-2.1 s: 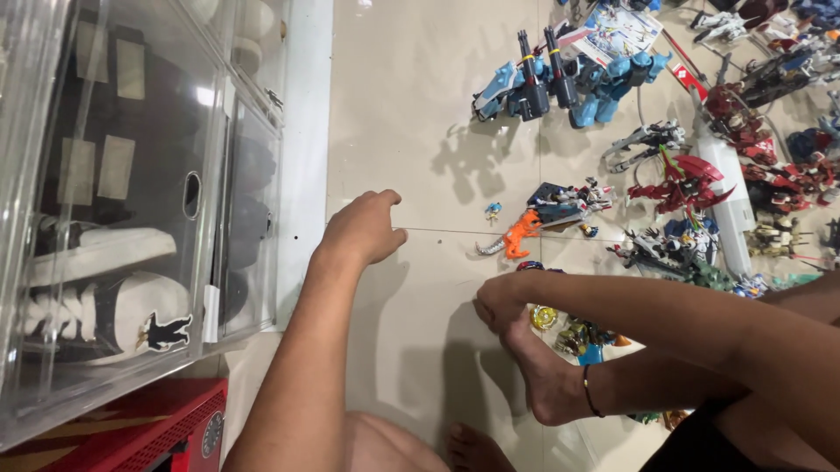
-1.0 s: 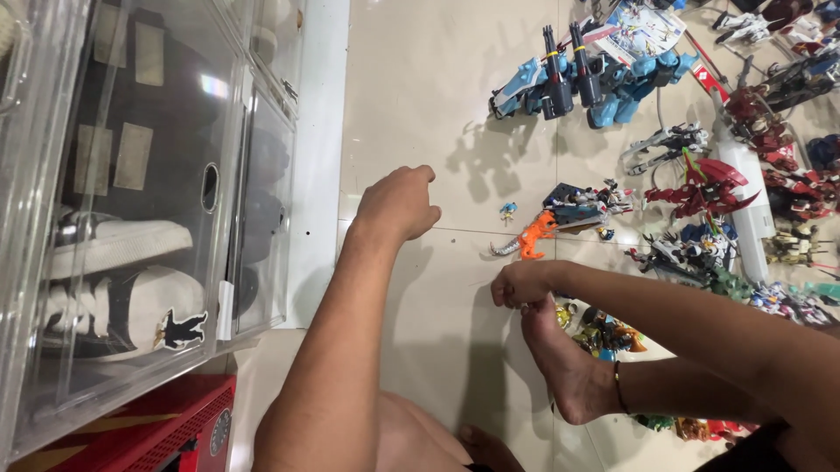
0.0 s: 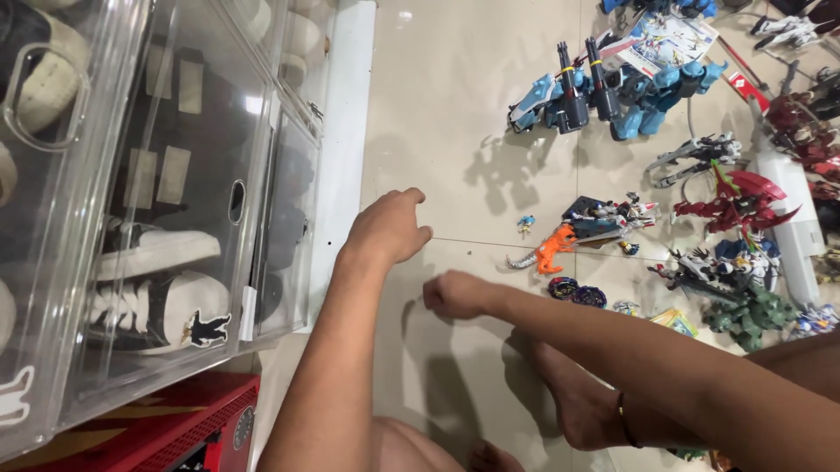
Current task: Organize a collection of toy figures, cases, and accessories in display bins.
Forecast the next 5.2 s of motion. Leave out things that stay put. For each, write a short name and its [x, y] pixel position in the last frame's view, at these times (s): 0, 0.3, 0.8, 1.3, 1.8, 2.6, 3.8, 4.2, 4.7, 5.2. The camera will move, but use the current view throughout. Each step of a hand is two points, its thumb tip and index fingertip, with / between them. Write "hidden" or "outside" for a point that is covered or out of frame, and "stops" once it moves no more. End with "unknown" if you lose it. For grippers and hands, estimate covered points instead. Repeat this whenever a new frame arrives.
small white stick: hidden hidden hidden hidden hidden hidden hidden hidden [424, 162] [321, 48]
left hand: [422, 233]/[416, 197] [404, 232]/[394, 195] [353, 233]/[336, 196] [346, 228]/[327, 190] [360, 228]/[344, 189] [315, 242]/[296, 203] [381, 226]/[374, 204] [468, 196]/[463, 174] [455, 175]/[446, 153] [380, 10]/[366, 22]
right hand: [447, 309]/[447, 310] [461, 281]/[468, 281] [411, 273]/[413, 270] [399, 280]/[404, 278] [456, 250]/[451, 245] [366, 260]/[365, 254] [424, 232]/[429, 222] [510, 190]/[507, 185] [506, 178]/[504, 170] outside

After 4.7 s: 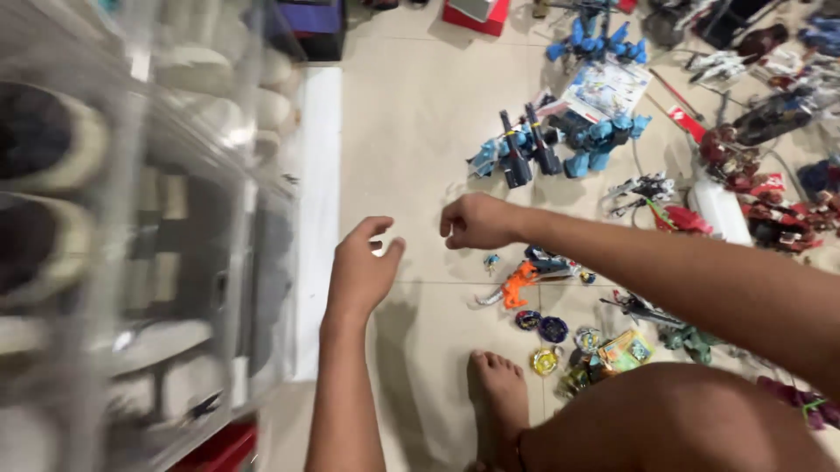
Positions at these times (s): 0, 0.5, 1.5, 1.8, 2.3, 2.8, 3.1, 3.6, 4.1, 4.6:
small white stick: [379, 249] [278, 258] hidden hidden outside hidden hidden hidden [540, 367] hidden
left hand: [407, 259]/[398, 238] [316, 231]/[309, 220] unknown
right hand: [452, 248]/[451, 238] [433, 177]/[423, 170] unknown

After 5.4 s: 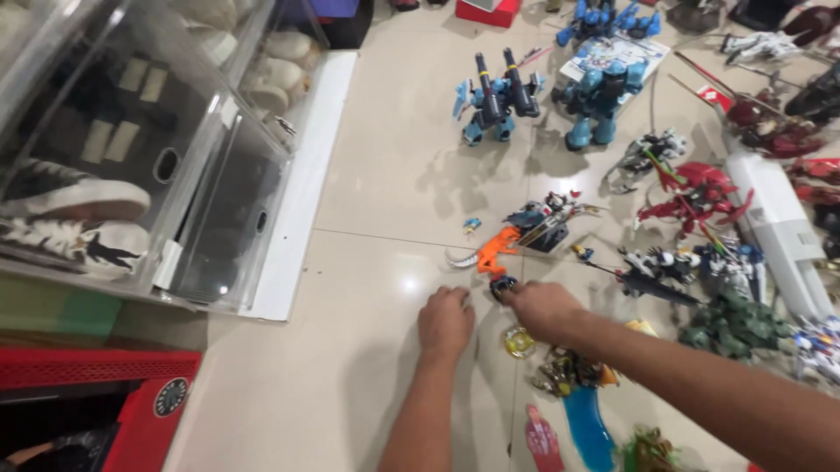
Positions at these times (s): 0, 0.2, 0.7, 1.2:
left hand: [462, 310]/[463, 298] [490, 294]/[487, 284] [445, 291]/[439, 285] [336, 308]/[336, 309]
right hand: [522, 318]/[504, 304] [538, 303]/[519, 285] [513, 313]/[507, 302] [483, 328]/[468, 313]

